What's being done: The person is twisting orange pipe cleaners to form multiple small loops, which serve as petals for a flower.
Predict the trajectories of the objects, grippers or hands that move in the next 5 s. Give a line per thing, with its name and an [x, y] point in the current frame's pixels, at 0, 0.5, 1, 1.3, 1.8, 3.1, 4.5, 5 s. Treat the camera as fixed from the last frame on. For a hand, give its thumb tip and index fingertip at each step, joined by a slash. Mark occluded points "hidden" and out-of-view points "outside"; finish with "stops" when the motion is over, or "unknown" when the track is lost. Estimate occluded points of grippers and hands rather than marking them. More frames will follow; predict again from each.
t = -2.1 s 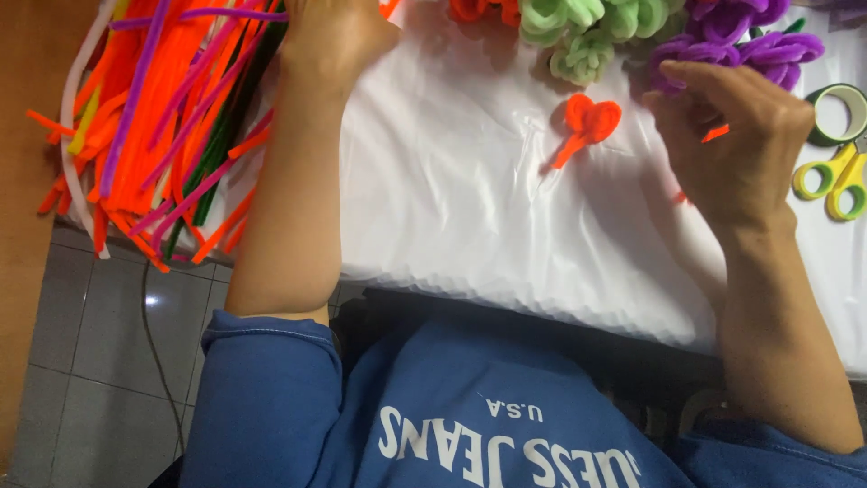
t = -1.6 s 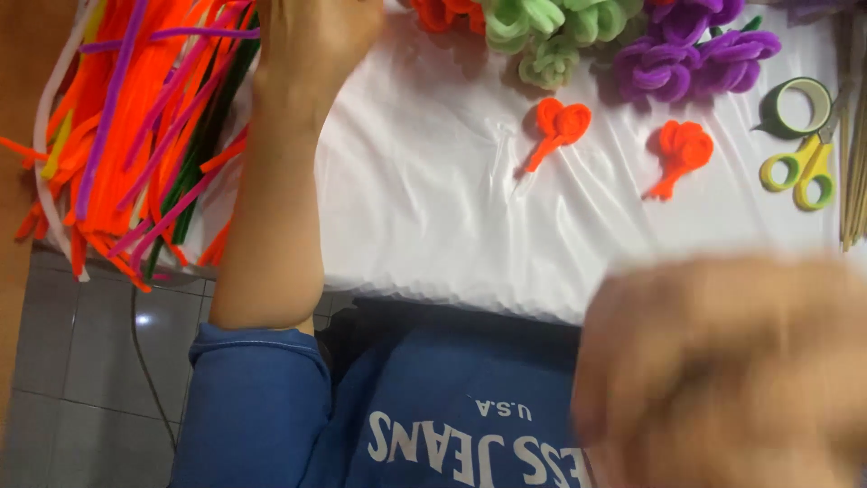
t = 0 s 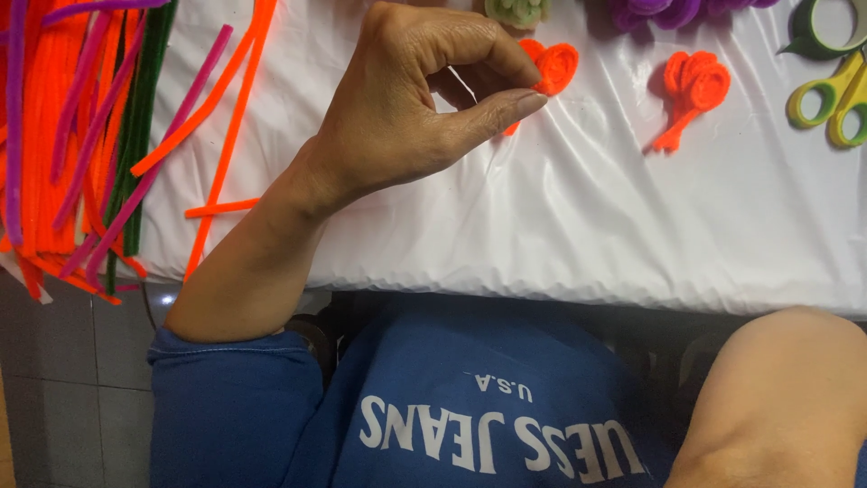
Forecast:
orange pipe cleaner: [251, 205] [255, 201] [249, 208] [262, 204] [563, 77] [567, 98] [573, 112] [586, 67]
left hand: [549, 97]/[531, 102] [547, 97]/[535, 97] [549, 103]/[546, 107] [566, 123]/[564, 105] [555, 93]/[540, 116] [563, 108]/[527, 144] [572, 122]/[564, 139] [495, 110]/[452, 136]

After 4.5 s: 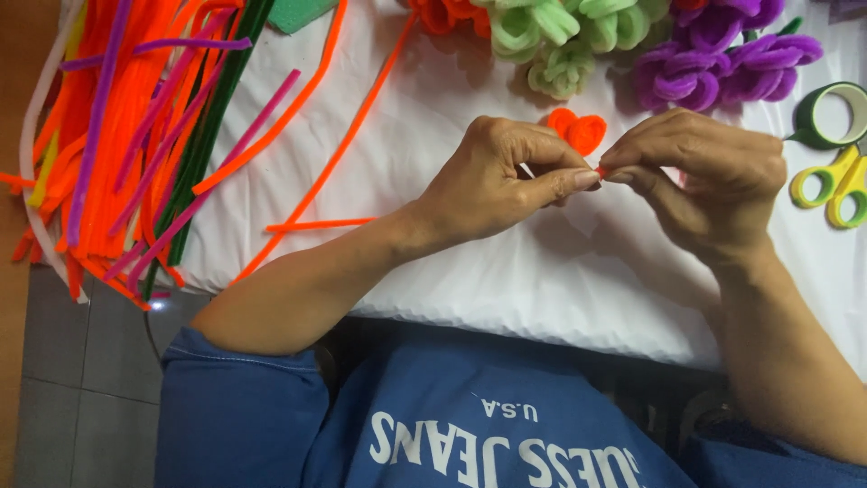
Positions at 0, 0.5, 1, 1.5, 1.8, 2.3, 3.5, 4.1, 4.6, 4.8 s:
orange pipe cleaner: [599, 174] [610, 140] [518, 153] [641, 137] [674, 129] [623, 149] [603, 138] [638, 117] [616, 128] [597, 149]
orange pipe cleaner: [341, 149] [341, 149] [236, 212] [279, 136] stops
left hand: [599, 182]/[590, 196] [529, 164]/[485, 181] [420, 51]/[378, 67] [615, 159]/[625, 158] [637, 165]/[643, 160] [594, 151]/[587, 159] [594, 144]/[596, 134] [620, 149]/[624, 121] [609, 138]/[609, 135] [597, 148]/[584, 157]
right hand: [604, 166]/[610, 164] [676, 113]/[676, 121] [717, 100]/[718, 110] [673, 134]/[684, 119] [641, 145]/[650, 131] [632, 148]/[641, 138] [614, 136]/[628, 142] [645, 124]/[640, 116] [649, 118]/[649, 91] [617, 138]/[631, 121]

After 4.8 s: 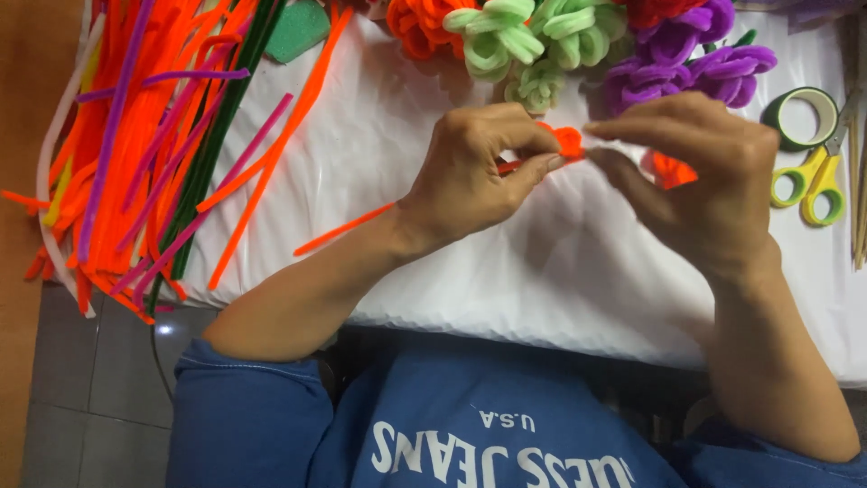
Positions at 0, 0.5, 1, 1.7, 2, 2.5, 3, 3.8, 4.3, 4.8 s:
orange pipe cleaner: [566, 156] [563, 163] [584, 134] [570, 125] [570, 150] [519, 62] [566, 80] [642, 103] [616, 159] [570, 145]
left hand: [567, 156]/[554, 164] [564, 168]/[561, 164] [576, 159]/[577, 134] [569, 128]/[565, 124] [576, 154]/[571, 147] [588, 150]/[581, 129] [570, 148]/[569, 145] [569, 157]/[576, 141] [563, 157]/[563, 145] [560, 148]/[565, 134]
right hand: [587, 146]/[597, 130] [576, 144]/[579, 151] [604, 130]/[618, 122] [596, 123]/[602, 107] [577, 148]/[588, 145] [599, 126]/[596, 119] [590, 133]/[605, 121] [608, 132]/[626, 122] [644, 135]/[657, 140] [568, 147]/[580, 143]

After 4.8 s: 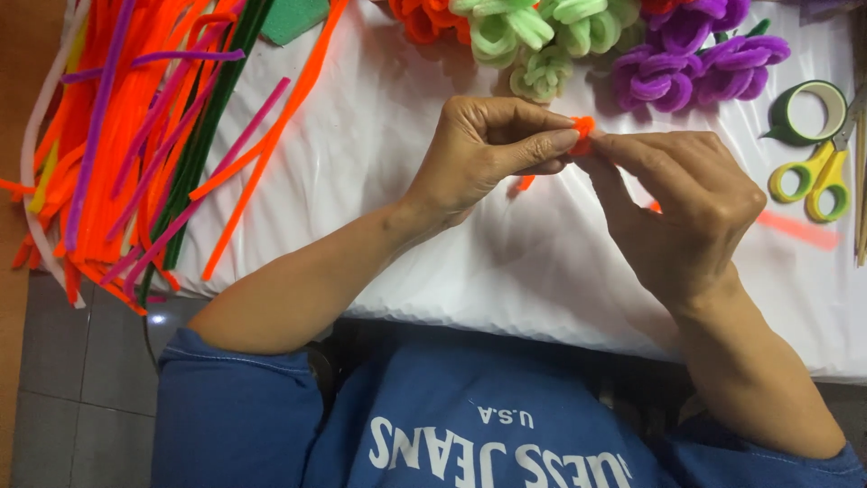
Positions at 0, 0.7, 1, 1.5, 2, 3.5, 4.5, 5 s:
orange pipe cleaner: [584, 138] [595, 154] [580, 143] [585, 138] [575, 165] [580, 136] [548, 200] [587, 177]
left hand: [574, 141]/[579, 127] [570, 140]/[574, 116] [570, 141]/[574, 119] [578, 154]/[581, 126] [565, 159]/[562, 105] [573, 134]/[577, 132] [529, 198]/[518, 208] [580, 193]/[571, 173]
right hand: [581, 140]/[594, 136] [587, 138]/[599, 144] [596, 138]/[590, 154] [600, 139]/[591, 156] [597, 141]/[576, 149] [595, 140]/[597, 137] [556, 207]/[554, 195] [596, 170]/[600, 180]

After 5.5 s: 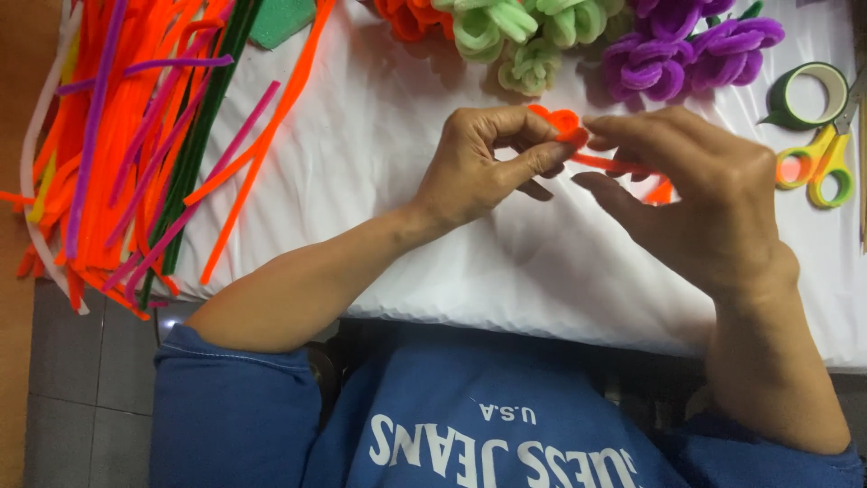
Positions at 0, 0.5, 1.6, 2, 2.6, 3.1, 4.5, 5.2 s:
orange pipe cleaner: [596, 161] [567, 170] [610, 113] [575, 134] [574, 166] [698, 142] [597, 117] [503, 124]
left hand: [567, 152]/[569, 152] [561, 175]/[547, 179] [579, 163]/[583, 124] [564, 135]/[569, 130] [559, 161]/[545, 174] [517, 201]/[533, 222] [563, 165]/[558, 157] [552, 177]/[560, 174]
right hand: [579, 167]/[595, 132] [590, 168]/[574, 155] [622, 115]/[631, 116] [582, 136]/[589, 133] [595, 138]/[576, 136] [554, 192]/[544, 196] [573, 138]/[593, 130] [581, 152]/[565, 159]

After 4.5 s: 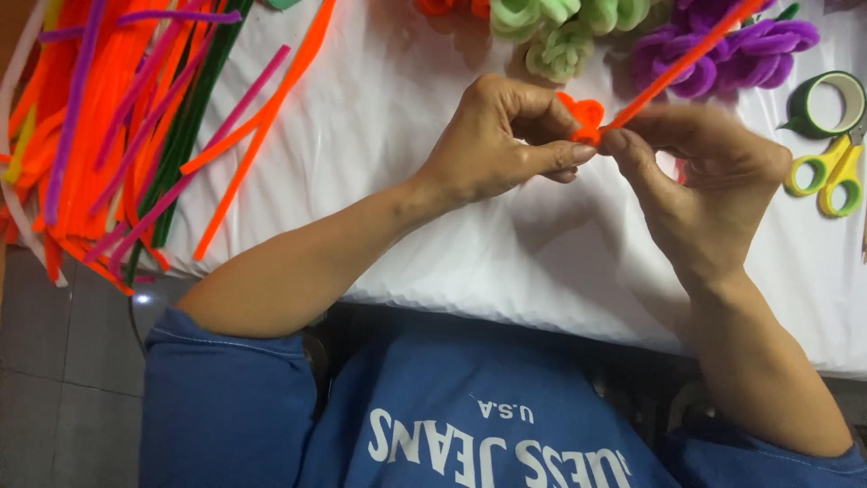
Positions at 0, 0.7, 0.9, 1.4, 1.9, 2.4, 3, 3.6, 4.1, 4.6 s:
orange pipe cleaner: [634, 108] [531, 109] [644, 94] [611, 77] [603, 86] [642, 78] [568, 94] [641, 81] [590, 86] [654, 79]
left hand: [597, 155]/[590, 148] [578, 168]/[588, 165] [608, 162]/[611, 135] [609, 148]/[608, 142] [592, 147]/[584, 155] [612, 148]/[613, 126] [600, 164]/[599, 155] [606, 151]/[609, 126] [609, 159]/[614, 130] [610, 148]/[606, 150]
right hand: [604, 129]/[625, 121] [610, 145]/[594, 150] [640, 119]/[650, 116] [635, 129]/[636, 121] [601, 134]/[618, 127] [628, 120]/[646, 113] [611, 140]/[610, 147] [618, 123]/[641, 110] [626, 135]/[625, 130] [626, 123]/[654, 98]

